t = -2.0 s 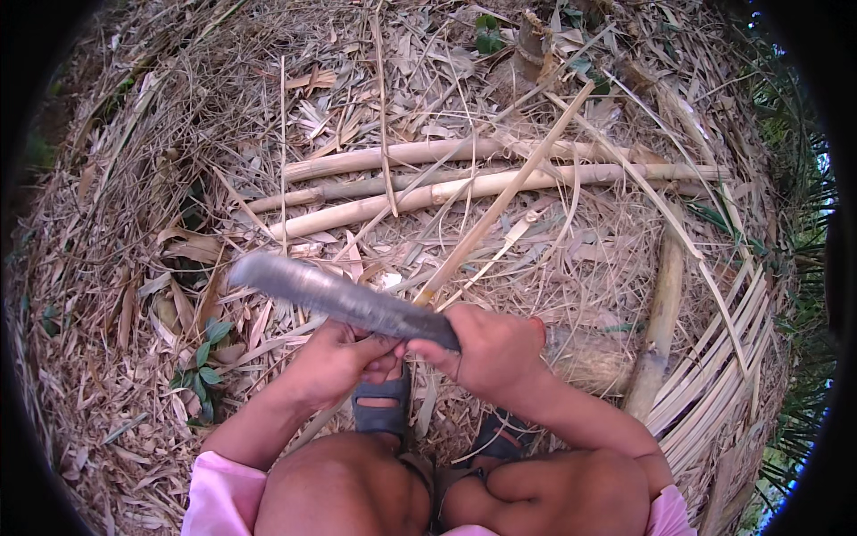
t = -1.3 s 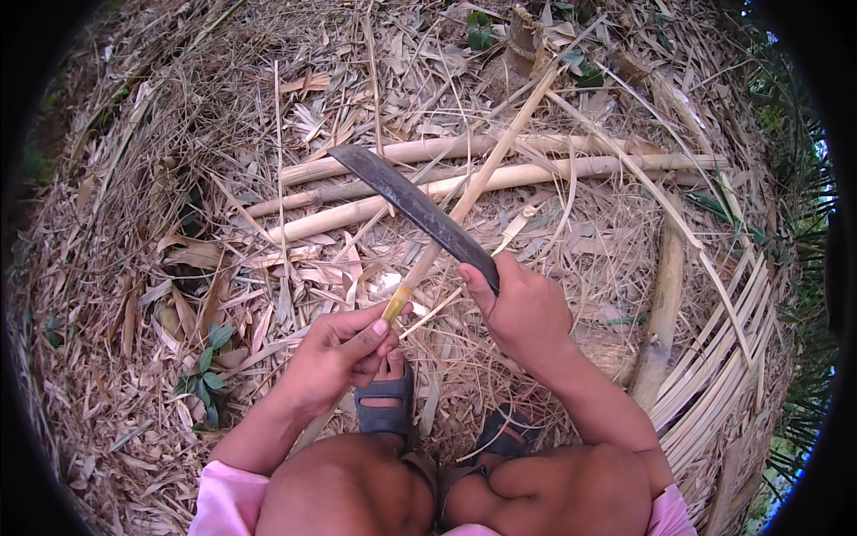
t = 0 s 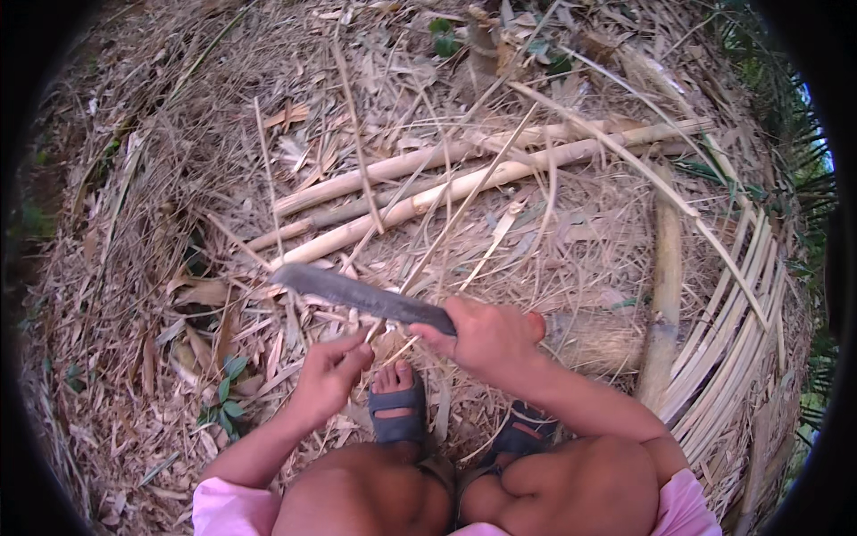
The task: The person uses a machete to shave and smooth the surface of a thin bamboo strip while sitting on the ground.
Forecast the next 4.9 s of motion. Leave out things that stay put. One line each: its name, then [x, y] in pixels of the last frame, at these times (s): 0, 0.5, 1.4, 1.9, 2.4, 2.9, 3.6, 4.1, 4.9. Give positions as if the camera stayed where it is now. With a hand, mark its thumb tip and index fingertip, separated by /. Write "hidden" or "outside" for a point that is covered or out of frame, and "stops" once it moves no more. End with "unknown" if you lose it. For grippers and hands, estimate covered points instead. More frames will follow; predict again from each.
machete with reddish handle: [395, 307] [409, 285] [405, 279] [392, 332] [440, 268] [423, 303] [482, 240] [447, 274] [437, 280]
thin bamboo strip with yellow node: [376, 328] [225, 218] [346, 275] [404, 311] [379, 346] [388, 338] [373, 348] [376, 344] [361, 341]
left hand: [363, 346]/[378, 339] [221, 225]/[245, 212] [338, 287]/[359, 301] [384, 348]/[386, 355] [372, 359]/[371, 371] [377, 355]/[374, 367] [360, 366]/[357, 381] [361, 360]/[360, 376] [349, 357]/[349, 371]
right hand: [429, 321]/[462, 318] [447, 328]/[470, 335] [442, 324]/[469, 321] [416, 355]/[451, 331] [470, 296]/[505, 296] [444, 328]/[485, 312] [505, 256]/[527, 269] [476, 293]/[508, 285] [469, 290]/[501, 285]

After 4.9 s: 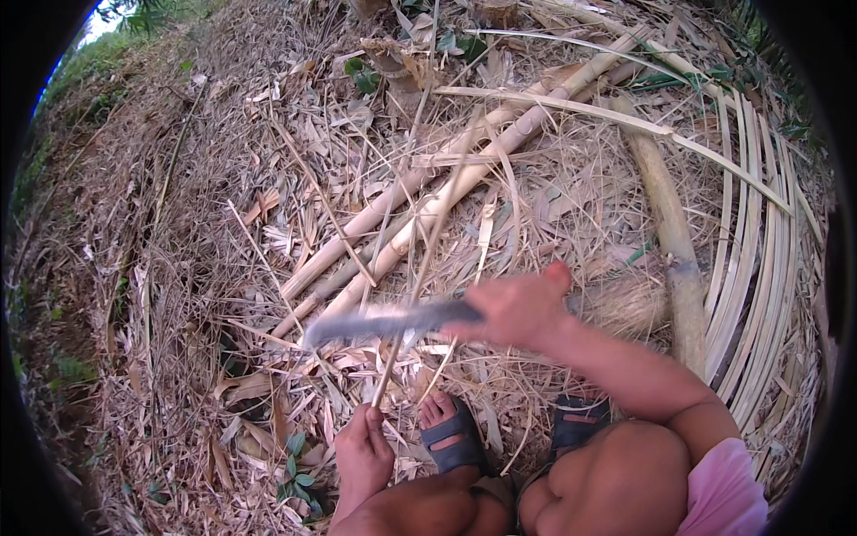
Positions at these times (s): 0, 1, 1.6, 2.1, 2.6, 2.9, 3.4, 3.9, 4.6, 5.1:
machete with reddish handle: [422, 318] [510, 127] [451, 247] [423, 373] [433, 353] [449, 233] [430, 316] [390, 338] [409, 352] [410, 391]
thin bamboo strip with yellow node: [379, 394] [386, 387] [408, 366] [426, 346] [419, 332] [407, 363] [430, 354] [380, 359] [411, 389] [425, 366]
left hand: [372, 411]/[378, 422] [374, 412]/[388, 422] [392, 371]/[422, 381] [417, 377]/[425, 393] [418, 398]/[425, 401] [400, 371]/[421, 390] [426, 370]/[444, 376] [395, 376]/[414, 388] [408, 377]/[418, 393] [423, 385]/[431, 403]
right hand: [452, 317]/[489, 295] [540, 153]/[561, 183] [486, 284]/[507, 288] [450, 384]/[481, 345] [473, 338]/[511, 310] [491, 265]/[515, 266] [474, 344]/[495, 340] [420, 356]/[427, 354] [443, 370]/[455, 349] [430, 407]/[464, 369]

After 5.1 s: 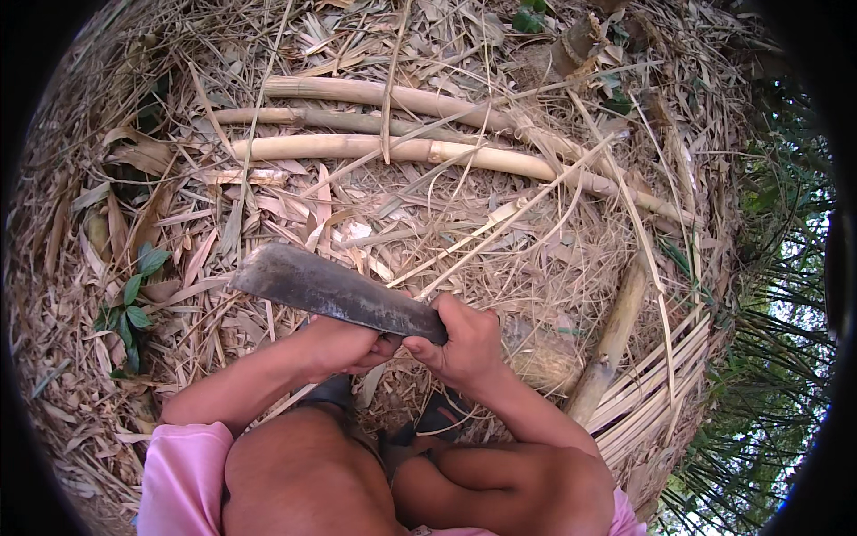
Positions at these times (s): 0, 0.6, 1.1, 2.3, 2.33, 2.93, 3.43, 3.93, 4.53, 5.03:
machete with reddish handle: [372, 304] [388, 304] [414, 302] [493, 211] [491, 213] [508, 156] [553, 128] [690, 171] [514, 243] [495, 265]
thin bamboo strip with yellow node: [423, 295] [423, 288] [435, 282] [371, 309] [369, 307] [367, 276] [356, 256] [527, 375] [507, 281] [505, 233]
left hand: [402, 311]/[404, 338] [400, 302]/[392, 342] [404, 305]/[395, 336] [355, 323]/[338, 356] [355, 321]/[338, 355] [354, 286]/[348, 323] [374, 322]/[321, 335] [543, 420]/[504, 425] [487, 297]/[465, 345] [472, 290]/[451, 342]
right hand: [397, 341]/[441, 321] [409, 334]/[459, 313] [435, 325]/[488, 314] [500, 239]/[521, 254] [493, 242]/[513, 259] [531, 203]/[538, 225] [494, 151]/[478, 174] [632, 231]/[600, 250] [527, 326]/[536, 282] [504, 328]/[521, 269]

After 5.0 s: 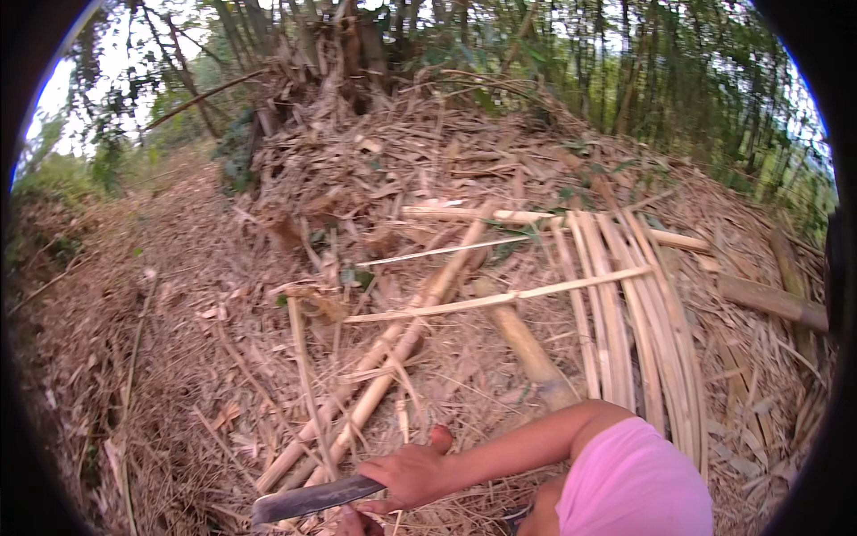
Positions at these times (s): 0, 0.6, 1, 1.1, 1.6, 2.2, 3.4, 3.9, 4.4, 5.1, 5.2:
machete with reddish handle: [341, 492] [339, 477] [323, 461] [328, 492] [323, 462] [341, 508] [342, 371] [336, 410] [350, 377] [335, 350] [314, 333]
thin bamboo strip with yellow node: [335, 478] [358, 508] [358, 511] [357, 512] [360, 517] [366, 520] [380, 520] [370, 526] [382, 532] [286, 501] [277, 474]
left hand: [352, 504]/[372, 525] [358, 518]/outside [361, 523]/outside [362, 524]/outside [366, 527]/outside [371, 529]/outside [386, 531]/outside [382, 534]/outside outside [293, 509]/[315, 519] [280, 484]/[303, 496]
right hand: [368, 505]/[370, 472] [356, 489]/[382, 457] [341, 477]/[369, 447] [345, 494]/[370, 459] [348, 482]/[368, 443] [355, 494]/[377, 455] [351, 405]/[379, 385] [350, 422]/[373, 403] [361, 378]/[388, 370] [327, 367]/[329, 396] [296, 356]/[300, 387]

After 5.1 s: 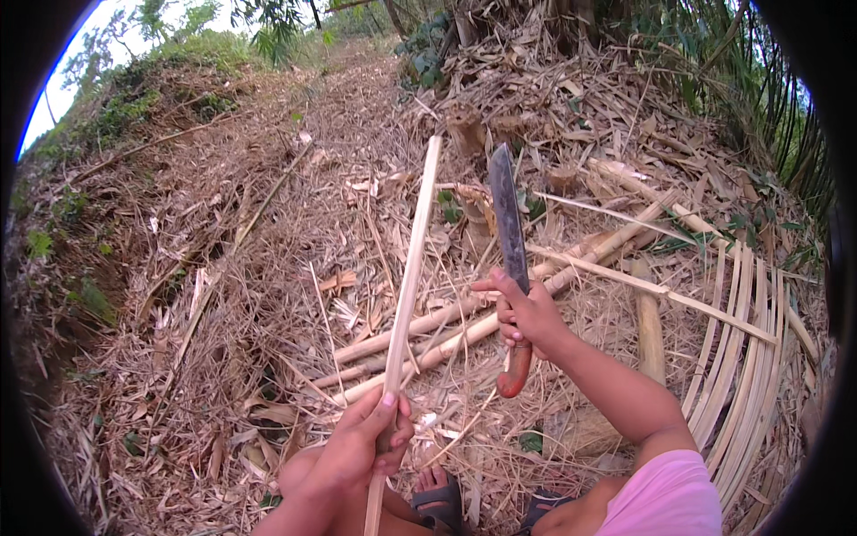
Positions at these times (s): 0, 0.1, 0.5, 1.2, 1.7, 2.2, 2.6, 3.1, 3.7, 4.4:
machete with reddish handle: [513, 255] [507, 228] [500, 179] [520, 247] [510, 253] [524, 248] [518, 238] [522, 234] [489, 229] [422, 325]
thin bamboo strip with yellow node: [392, 382] [406, 351] [436, 281] [434, 304] [432, 335] [463, 353] [444, 329] [473, 344] [468, 323] [453, 309]
left hand: [396, 392]/[410, 411] [403, 362]/[419, 383] [431, 290]/[445, 309] [432, 270]/[458, 280] [455, 285]/[453, 288] [461, 297]/[486, 305] [445, 281]/[464, 300] [461, 301]/[495, 331] [460, 308]/[479, 321] [444, 339]/[453, 333]
right hand: [501, 267]/[483, 297] [483, 243]/[465, 276] [471, 189]/[479, 216] [489, 269]/[491, 279] [474, 269]/[478, 281] [487, 264]/[493, 273] [488, 263]/[493, 274] [486, 252]/[498, 273] [502, 252]/[510, 282] [438, 341]/[486, 330]

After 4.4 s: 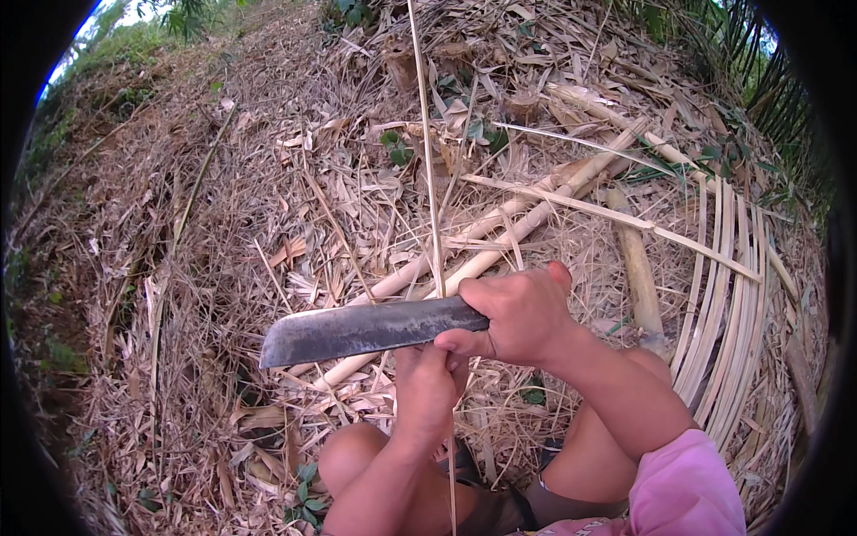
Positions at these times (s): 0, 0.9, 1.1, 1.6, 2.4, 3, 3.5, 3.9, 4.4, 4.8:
machete with reddish handle: [408, 323] [417, 302] [407, 321] [422, 272] [474, 166] [450, 199] [524, 204] [485, 224] [399, 324] [412, 282]
thin bamboo strip with yellow node: [441, 292] [448, 320] [442, 285] [445, 315] [464, 324] [362, 306] [465, 400] [452, 408] [433, 357] [443, 331]
left hand: [437, 333]/[445, 322] [448, 320]/[461, 334] [445, 325]/[457, 339] [449, 325]/[465, 339] [462, 333]/[479, 347] [343, 321]/[380, 342] [427, 340]/[484, 359] [432, 303]/[483, 333] [419, 333]/[440, 354] [432, 336]/[463, 360]
right hand: [435, 345]/[485, 312] [441, 331]/[487, 292] [436, 337]/[486, 295] [456, 293]/[500, 264] [493, 185]/[523, 216] [448, 235]/[453, 265] [473, 245]/[479, 254] [456, 283]/[463, 284] [416, 340]/[470, 320] [431, 304]/[484, 288]

